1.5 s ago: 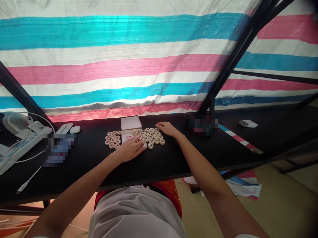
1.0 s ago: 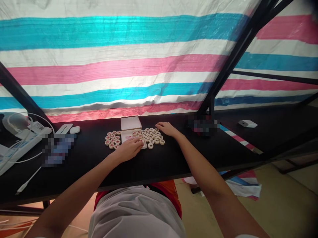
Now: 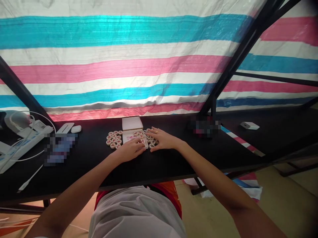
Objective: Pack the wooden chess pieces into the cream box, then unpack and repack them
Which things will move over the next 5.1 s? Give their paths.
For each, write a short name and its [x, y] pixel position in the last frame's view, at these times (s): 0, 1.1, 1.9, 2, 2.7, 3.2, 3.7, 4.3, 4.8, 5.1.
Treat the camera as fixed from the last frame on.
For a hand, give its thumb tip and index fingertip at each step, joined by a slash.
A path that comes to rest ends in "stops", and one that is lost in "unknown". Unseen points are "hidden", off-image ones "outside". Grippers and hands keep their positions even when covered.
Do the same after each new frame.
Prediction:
round wooden chess piece: hidden hidden [135, 136] [128, 130] [106, 142] [111, 143] [114, 146] stops
left hand: [146, 149]/[146, 149] [145, 148]/[144, 150] [136, 136]/[139, 134] [131, 133]/[133, 130] [109, 149]/[108, 146] [114, 147]/[113, 145] [121, 150]/[121, 149] stops
right hand: [151, 152]/[144, 133] [173, 112]/[171, 114] [161, 122]/[159, 121] [161, 123]/[159, 122] [160, 124]/[158, 124] stops

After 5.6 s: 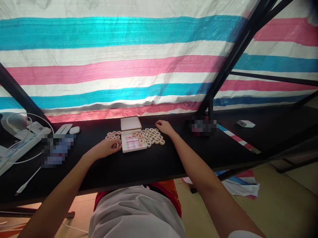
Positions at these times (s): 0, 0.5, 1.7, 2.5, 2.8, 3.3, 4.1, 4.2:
left hand: [121, 148]/[120, 148] [120, 148]/[118, 149] [104, 127]/[108, 125] [118, 131]/[119, 131] [120, 135]/[122, 133] [120, 136]/[122, 133] [120, 136]/[120, 133] [122, 140]/[123, 134]

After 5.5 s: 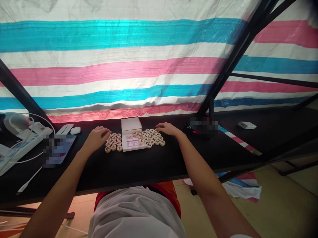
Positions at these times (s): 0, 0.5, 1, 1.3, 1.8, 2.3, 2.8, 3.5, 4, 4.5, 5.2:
round wooden chess piece: [135, 134] [136, 133] [136, 133] [134, 133] [105, 133] [102, 138] [105, 137] stops
round wooden chess piece: [140, 136] [140, 136] [140, 136] [140, 136] [140, 136] [140, 136] [140, 136] [140, 136] [139, 135] [138, 136] [97, 145]
left hand: [111, 133]/[112, 135] [136, 133]/[136, 134] [134, 134]/[132, 135] [134, 136]/[135, 135] [106, 133]/[104, 131] [105, 139]/[104, 136] [107, 140]/[107, 134] [104, 140]/[106, 133] [138, 136]/[139, 134] [137, 138]/[139, 138] [100, 147]/[97, 146]

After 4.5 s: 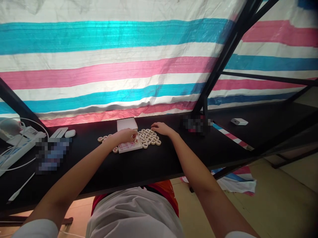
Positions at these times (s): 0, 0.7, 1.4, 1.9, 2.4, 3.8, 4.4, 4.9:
round wooden chess piece: [134, 137] [92, 148] [99, 145] stops
round wooden chess piece: [136, 133] [136, 133] [136, 133] [136, 133] [136, 133] [136, 132] [92, 151] [97, 151]
left hand: [133, 139]/[135, 139] [96, 150]/[93, 149] [97, 149]/[99, 146] [95, 148]/[98, 137] [100, 148]/[102, 137] [136, 133]/[137, 132] [94, 151]/[92, 151] [97, 154]/[98, 152]

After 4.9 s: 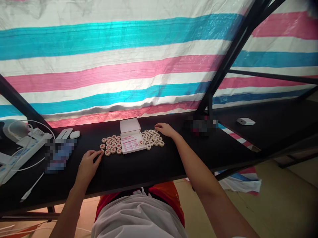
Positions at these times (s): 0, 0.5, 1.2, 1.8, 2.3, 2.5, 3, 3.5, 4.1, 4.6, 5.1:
left hand: [102, 155]/[102, 153] [101, 155]/[100, 142] [101, 153]/[102, 141] [104, 151]/[103, 143] stops

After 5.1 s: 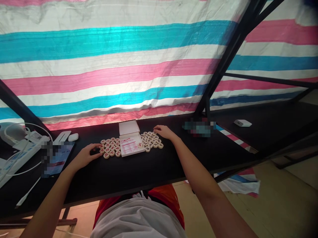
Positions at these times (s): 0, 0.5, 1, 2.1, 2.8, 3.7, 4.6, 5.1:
round wooden chess piece: [141, 144] [141, 144] [141, 144] [141, 144] [141, 144] [141, 144] [139, 143] [98, 144]
left hand: [103, 153]/[102, 147] [103, 153]/[102, 146] [103, 153]/[102, 147] [103, 153]/[102, 147] [103, 153]/[102, 147] [101, 153]/[100, 145] [139, 147]/[142, 144] [100, 148]/[99, 142]

